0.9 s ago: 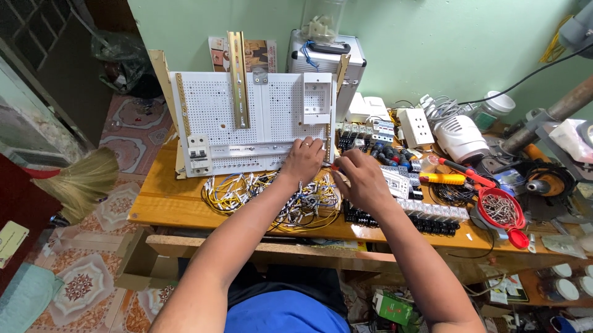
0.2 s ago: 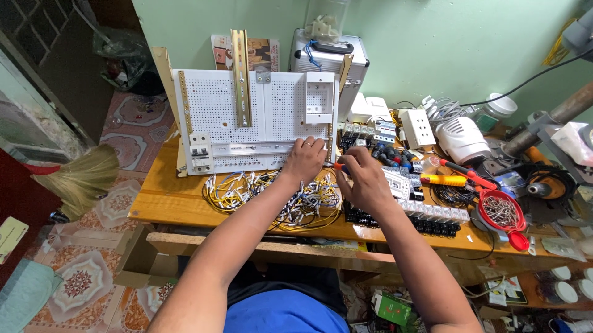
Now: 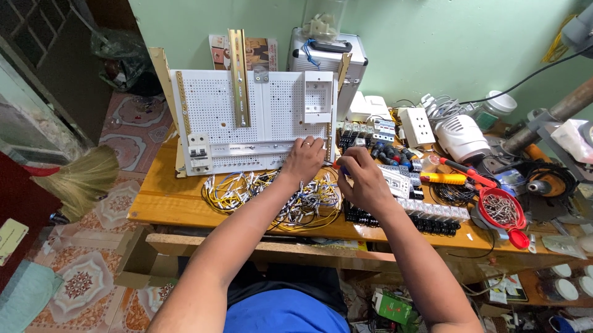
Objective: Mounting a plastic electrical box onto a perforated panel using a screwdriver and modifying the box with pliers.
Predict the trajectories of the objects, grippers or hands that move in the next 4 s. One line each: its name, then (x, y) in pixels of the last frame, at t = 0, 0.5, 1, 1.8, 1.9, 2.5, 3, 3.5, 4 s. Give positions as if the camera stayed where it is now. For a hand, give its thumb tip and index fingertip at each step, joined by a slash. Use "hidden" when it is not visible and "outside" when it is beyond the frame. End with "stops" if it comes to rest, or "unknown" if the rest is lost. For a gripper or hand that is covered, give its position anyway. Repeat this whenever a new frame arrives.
blue and orange screwdriver: (336, 166) (351, 157) (356, 123) (341, 115) (340, 114) (330, 112) (333, 111) (333, 110) (329, 108)
left hand: (322, 153)/(318, 156) (329, 149)/(327, 145) (323, 128)/(310, 70) (302, 127)/(313, 67) stops
right hand: (341, 170)/(337, 163) (353, 160)/(354, 157) (365, 124)/(368, 125) (346, 117)/(350, 114) (344, 118)/(348, 115) (328, 120)/(338, 114) (334, 120)/(344, 107) (338, 122)/(342, 102) (332, 112)/(337, 104)

